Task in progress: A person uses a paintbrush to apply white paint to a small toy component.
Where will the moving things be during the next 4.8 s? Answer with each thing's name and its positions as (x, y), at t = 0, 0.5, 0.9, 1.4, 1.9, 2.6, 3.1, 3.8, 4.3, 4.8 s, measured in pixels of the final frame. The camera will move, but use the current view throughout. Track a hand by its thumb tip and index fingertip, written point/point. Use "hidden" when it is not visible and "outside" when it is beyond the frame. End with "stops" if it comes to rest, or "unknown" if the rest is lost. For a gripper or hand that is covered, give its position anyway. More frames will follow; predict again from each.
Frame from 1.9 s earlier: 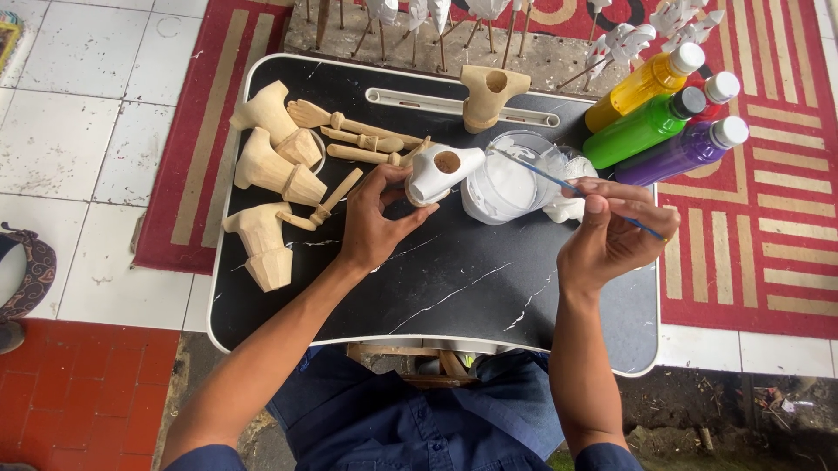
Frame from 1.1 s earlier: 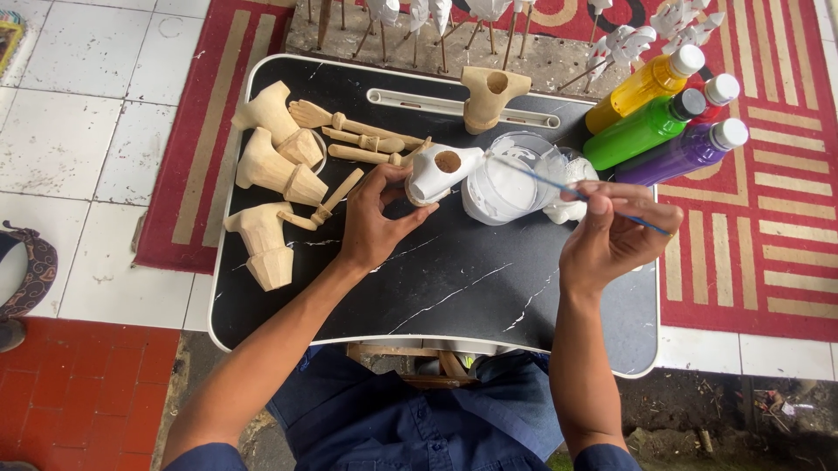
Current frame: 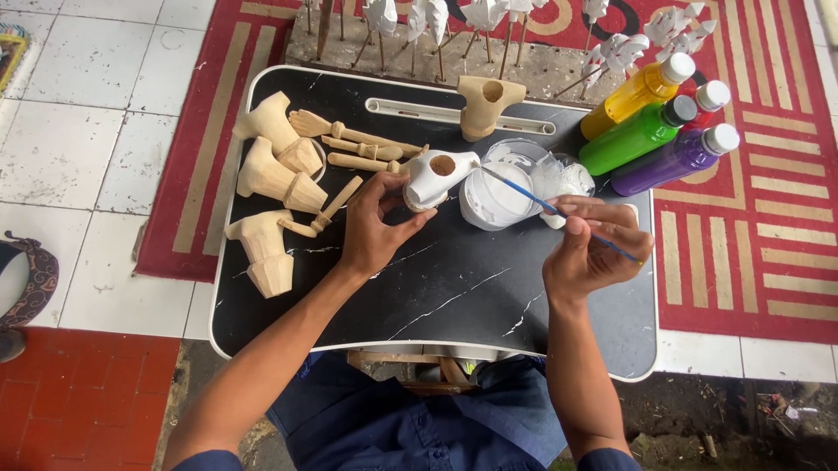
thin blue paintbrush: (555, 212) (529, 230) (529, 229) (526, 221) (531, 215) (550, 211) (534, 220) (507, 234) (530, 225) (554, 207)
right hand: (573, 220)/(594, 232) (542, 245)/(560, 252) (546, 242)/(565, 247) (562, 225)/(577, 225) (550, 218)/(564, 229) (568, 220)/(584, 230) (554, 234)/(567, 242) (522, 245)/(536, 250) (549, 231)/(561, 241) (569, 215)/(586, 226)

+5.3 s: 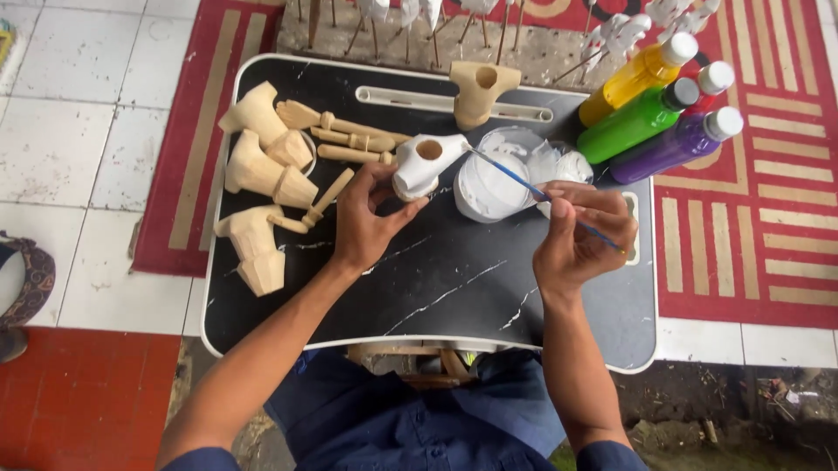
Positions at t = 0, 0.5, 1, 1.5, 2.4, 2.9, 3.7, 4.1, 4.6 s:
thin blue paintbrush: (543, 198) (552, 194) (563, 189) (564, 189) (549, 207) (538, 201) (516, 207) (495, 218) (507, 217)
right hand: (559, 199)/(576, 218) (568, 195)/(581, 212) (586, 186)/(597, 205) (591, 191)/(602, 209) (580, 214)/(598, 224) (555, 200)/(568, 213) (537, 213)/(555, 224) (498, 220)/(518, 234) (509, 224)/(532, 236)

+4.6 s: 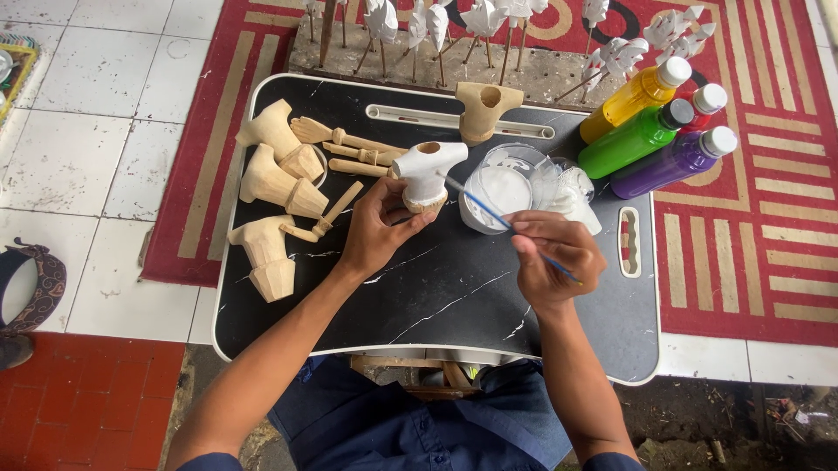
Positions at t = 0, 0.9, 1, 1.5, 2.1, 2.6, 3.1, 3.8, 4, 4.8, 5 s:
thin blue paintbrush: (512, 229) (583, 190) (580, 189) (580, 185) (561, 190) (561, 188) (580, 191) (576, 190) (575, 191) (496, 237) (494, 235)
right hand: (515, 235)/(536, 247) (586, 184)/(612, 190) (579, 190)/(611, 190) (584, 182)/(616, 182) (556, 183)/(586, 188) (559, 177)/(588, 181) (588, 180)/(614, 188) (585, 179)/(606, 190) (579, 179)/(603, 190) (506, 250)/(519, 268) (503, 247)/(513, 263)

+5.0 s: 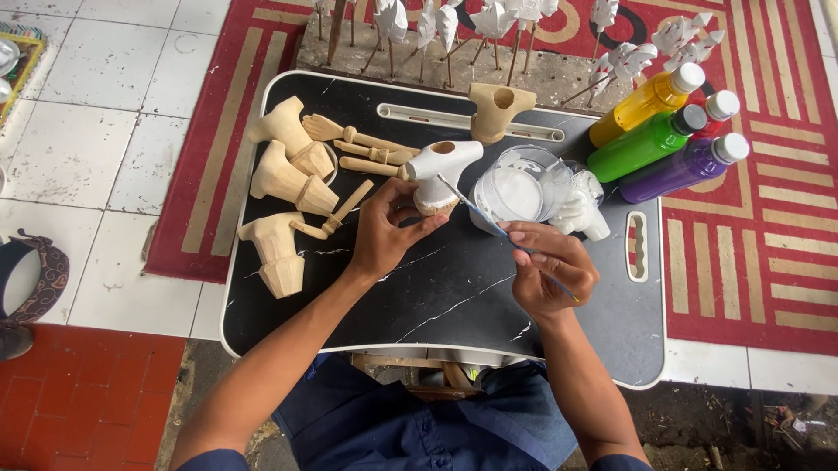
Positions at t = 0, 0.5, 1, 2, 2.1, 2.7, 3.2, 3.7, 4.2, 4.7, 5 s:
thin blue paintbrush: (507, 235) (511, 235) (510, 236) (528, 223) (519, 233) (504, 238) (511, 230) (516, 225) (516, 222) (504, 235) (533, 220)
right hand: (515, 248)/(525, 265) (521, 247)/(534, 260) (521, 247)/(537, 259) (535, 233)/(549, 247) (521, 238)/(535, 253) (508, 244)/(523, 257) (523, 237)/(536, 250) (527, 230)/(541, 243) (528, 228)/(542, 242) (517, 239)/(532, 251) (544, 223)/(557, 238)

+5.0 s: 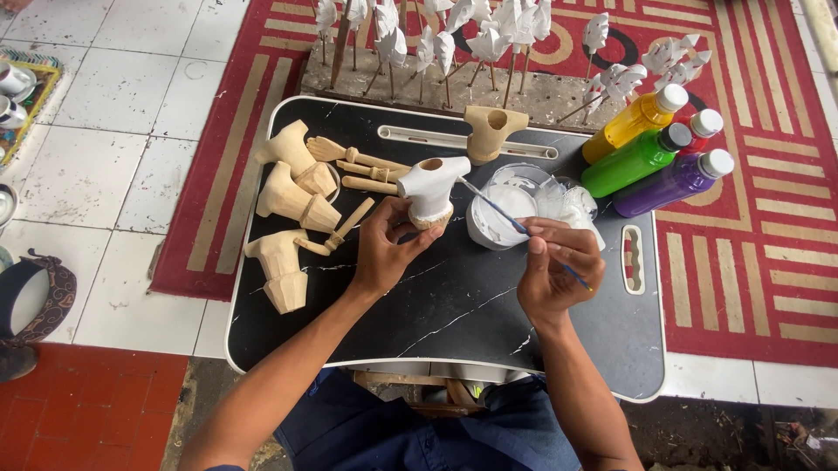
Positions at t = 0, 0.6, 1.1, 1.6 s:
thin blue paintbrush: (525, 233) (515, 240) stops
right hand: (536, 235)/(548, 250) (526, 243)/(539, 253) (523, 249)/(537, 258) (530, 251)/(546, 258)

